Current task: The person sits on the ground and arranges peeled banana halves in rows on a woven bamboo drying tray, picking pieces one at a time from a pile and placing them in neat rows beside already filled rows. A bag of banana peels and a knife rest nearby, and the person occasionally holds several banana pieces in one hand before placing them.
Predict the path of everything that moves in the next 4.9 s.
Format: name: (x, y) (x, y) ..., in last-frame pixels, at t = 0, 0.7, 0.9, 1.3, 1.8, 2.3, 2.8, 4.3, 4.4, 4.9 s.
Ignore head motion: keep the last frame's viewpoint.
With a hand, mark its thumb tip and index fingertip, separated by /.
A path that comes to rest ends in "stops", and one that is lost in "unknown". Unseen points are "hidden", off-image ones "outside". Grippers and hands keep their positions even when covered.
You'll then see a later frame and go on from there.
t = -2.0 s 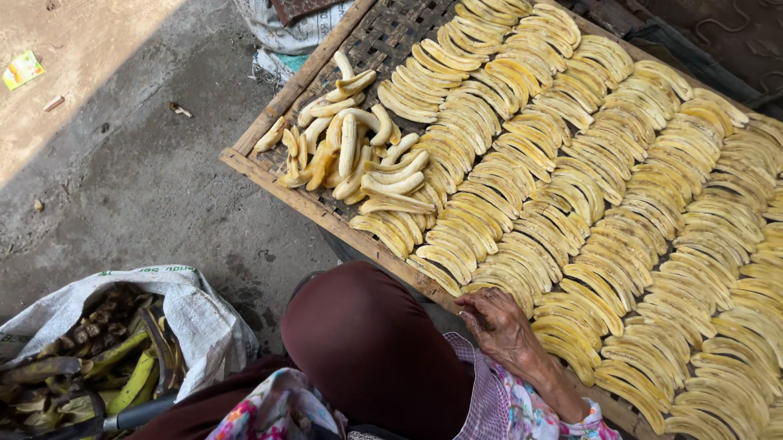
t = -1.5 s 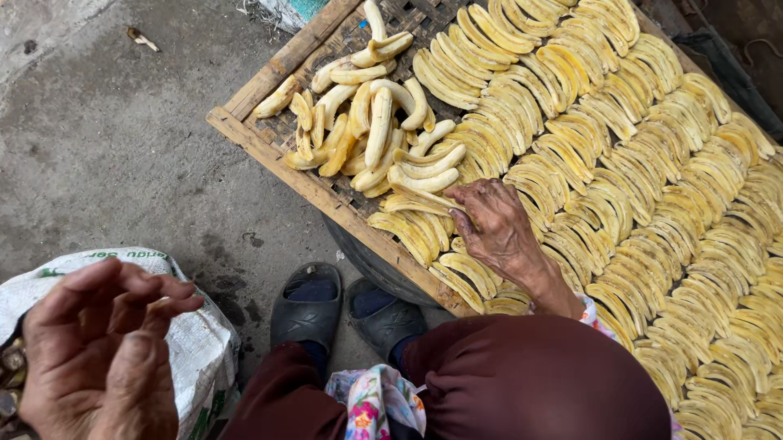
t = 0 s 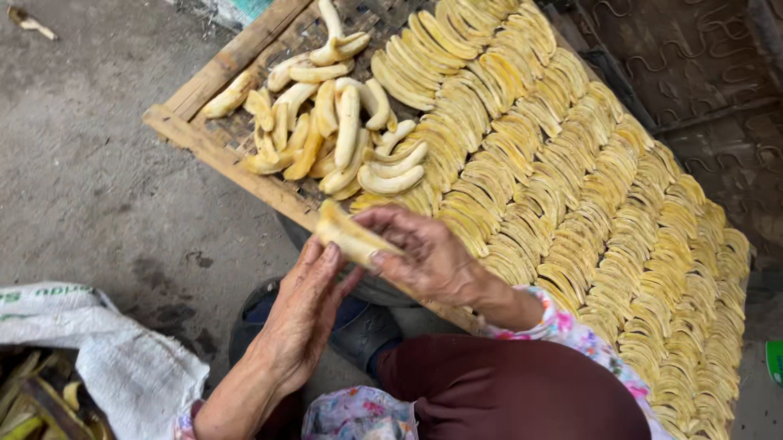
bunch of peeled banana slices: (355, 238) (275, 234) (277, 229) (295, 220) (312, 235) (310, 238) (325, 236) (330, 243) (328, 242) (335, 238)
pale peeled banana: (347, 126) (347, 126) (343, 136) (363, 129) (310, 237) (302, 243) (316, 241) (308, 247) (306, 246) (301, 248)
curved peeled banana: (391, 182) (391, 182) (391, 182) (391, 182) (391, 182) (384, 188) (398, 186) (341, 236) (339, 236) (349, 244)
left hand: (326, 250)/(338, 217) (245, 219)/(261, 209) (253, 215)/(263, 203) (276, 207)/(284, 195) (284, 213)/(296, 203) (283, 215)/(301, 203) (307, 217)/(321, 203) (315, 228)/(326, 200) (314, 229)/(325, 200) (311, 234)/(335, 194)
right hand: (379, 256)/(366, 217) (357, 140)/(332, 121) (355, 127)/(330, 112) (386, 159)/(376, 126) (367, 218)/(361, 179) (397, 214)/(386, 166) (401, 210)/(397, 171) (376, 219)/(370, 171) (379, 214)/(377, 168) (374, 167)/(364, 143)

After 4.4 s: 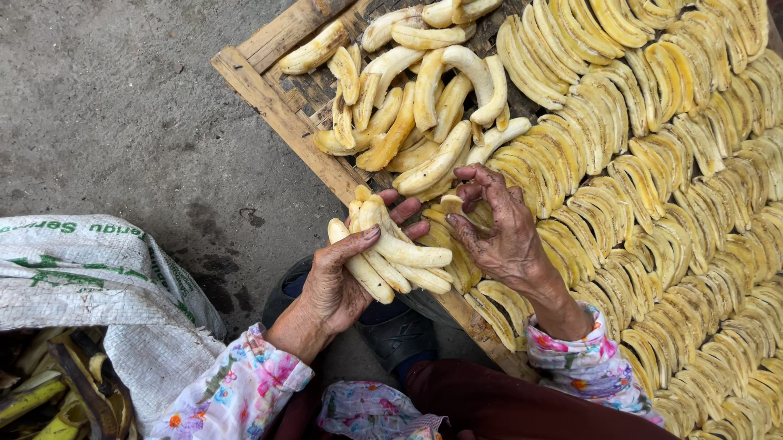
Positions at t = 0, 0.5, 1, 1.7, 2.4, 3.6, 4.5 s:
bunch of peeled banana slices: (387, 251) (400, 253) (208, 329) outside outside outside hidden
pale peeled banana: (361, 263) (366, 267) (167, 371) outside hidden hidden hidden
curved peeled banana: (401, 244) (397, 266) outside outside hidden hidden hidden
left hand: (375, 232)/(395, 192) (371, 241)/(409, 192) (134, 362)/(187, 250) outside outside outside (306, 198)/(303, 132)
right hand: (452, 221)/(466, 168) (465, 173)/(461, 141) (411, 117)/(405, 83) (118, 265)/(84, 232) outside outside outside

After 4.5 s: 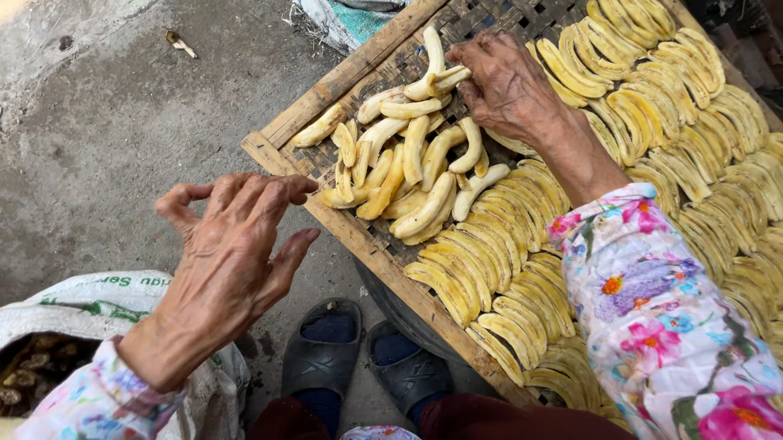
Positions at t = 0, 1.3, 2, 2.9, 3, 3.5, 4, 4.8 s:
browned peeled banana pieces: (319, 126) (311, 123) (313, 131) (328, 203) (331, 206) (338, 204) (350, 217) (336, 232)
curved peeled banana: (470, 144) (470, 144) (470, 144) (470, 144) (470, 144) (472, 128) (397, 227) hidden
left hand: (315, 244)/(311, 191) (308, 137)/(319, 111) (304, 156)/(314, 128) (326, 191)/(342, 192) (331, 193)/(345, 192) (340, 195)/(351, 192) (365, 220)/(368, 204) (361, 232)/(363, 223)
right hand: (448, 72)/(431, 37) (356, 177)/(317, 165) (346, 131)/(348, 124) (468, 171)/(481, 133) (466, 162)/(477, 126) (459, 133)/(462, 106) (454, 209)/(453, 176) (386, 266)/(366, 240)

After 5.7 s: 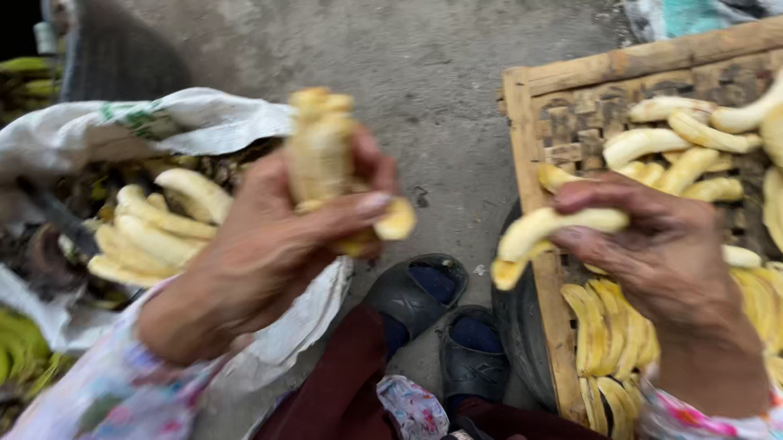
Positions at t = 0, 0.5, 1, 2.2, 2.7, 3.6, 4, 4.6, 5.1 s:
white peeled banana: (738, 257) (738, 257) (738, 257) (663, 270) (716, 246) (473, 213) (464, 212) (458, 213) (449, 213)
yellow-tipped peeled banana: outside outside outside (503, 222) (489, 226) (479, 200) (475, 198) (471, 198) (464, 196)
yellow banana half: (705, 211) (705, 211) (705, 211) (705, 211) (705, 211) (665, 226) (679, 246) outside (756, 234)
right hand: (558, 240)/(552, 207) (349, 256)/(341, 221) (719, 282)/(721, 269) (681, 285)/(686, 247) (685, 248)/(706, 228) (677, 245)/(690, 208) (673, 266)/(692, 245) outside (723, 253)/(751, 241)

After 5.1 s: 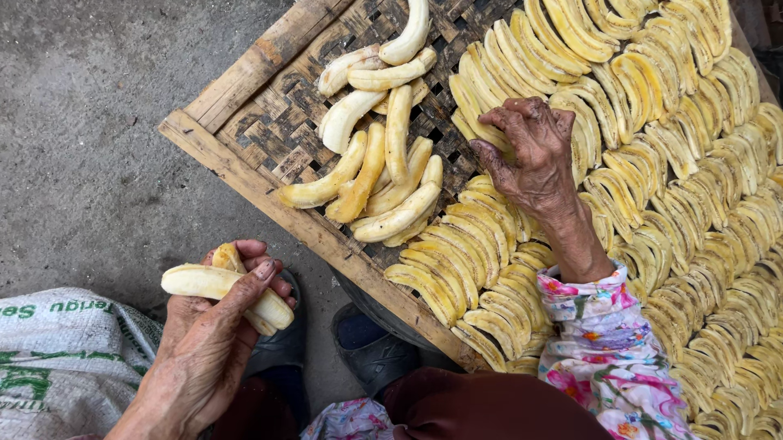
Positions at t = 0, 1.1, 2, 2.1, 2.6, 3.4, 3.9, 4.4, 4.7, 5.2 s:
white peeled banana: (225, 287) (212, 294) (205, 299) (202, 300) (204, 300) (320, 297) (279, 305) (279, 309) (277, 310) (267, 313)
yellow-tipped peeled banana: (229, 259) (215, 267) (209, 270) (206, 272) (206, 272) (323, 271) (282, 278) (282, 283) (281, 284) (270, 287)
yellow banana half: (480, 120) (524, 176) (465, 109) (466, 112) (455, 123) stops
split peeled banana: (398, 215) (398, 215) (398, 215) (398, 215) (398, 215) (361, 277) (325, 287) (326, 295) (324, 296) (314, 299)
yellow banana half: (431, 177) (431, 177) (431, 177) (431, 177) (431, 177) (431, 177) (413, 218) (413, 221) (412, 222) (480, 268)
left hand: (260, 269)/(262, 249) (247, 278)/(249, 257) (239, 280)/(240, 261) (237, 281)/(238, 262) (238, 283)/(239, 262) (347, 283)/(354, 263) (316, 286)/(320, 257) (316, 292)/(324, 259) (314, 293)/(322, 261) (305, 297)/(312, 265)
right hand: (479, 140)/(487, 121) (539, 189)/(537, 168) (473, 95)/(457, 69) (481, 101)/(466, 75) (470, 166)/(467, 149) (393, 302)/(381, 270) (442, 211)/(420, 192) (449, 225)/(425, 199) (442, 231)/(423, 207) (490, 286)/(477, 248)

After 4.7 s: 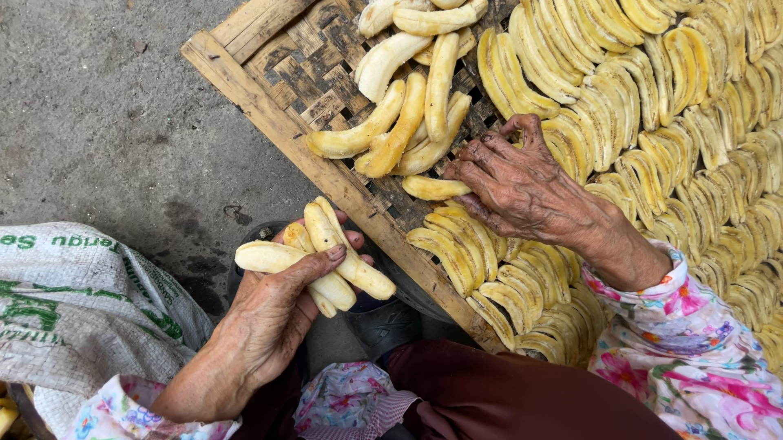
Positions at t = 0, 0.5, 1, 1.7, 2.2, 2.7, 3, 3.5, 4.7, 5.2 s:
white peeled banana: (294, 265) (283, 267) (270, 269) (269, 269) (267, 270) (265, 271) (253, 273) (251, 274) (247, 276) (245, 276)
yellow-tipped peeled banana: (298, 238) (287, 241) (274, 242) (274, 242) (272, 243) (269, 243) (256, 246) (253, 245) (249, 248) (246, 248)
split peeled banana: (347, 253) (336, 255) (324, 254) (324, 253) (321, 255) (316, 254) (304, 255) stops
yellow banana half: (437, 187) (503, 240) stops
yellow banana half: (438, 139) (438, 139) (431, 166) (410, 176) (416, 175) (540, 85) (481, 105) stops
thin banana slice: hidden hidden hidden hidden hidden (429, 181) (429, 181) (429, 181) (421, 182) (486, 176)
left hand: (334, 250)/(341, 220) (324, 253)/(330, 223) (310, 252)/(316, 222) (312, 252)/(315, 221) (310, 253)/(314, 222) (306, 252)/(310, 221) (295, 253)/(298, 223) (291, 256)/(295, 225) stops
right hand: (464, 200)/(448, 173) (510, 260)/(502, 220) (460, 179)/(452, 139) (422, 199)/(420, 159) (418, 189)/(419, 158) (540, 99)/(565, 76) (494, 145)/(510, 135) (509, 61)/(504, 45) (443, 196)/(444, 173) (527, 187)/(523, 164)

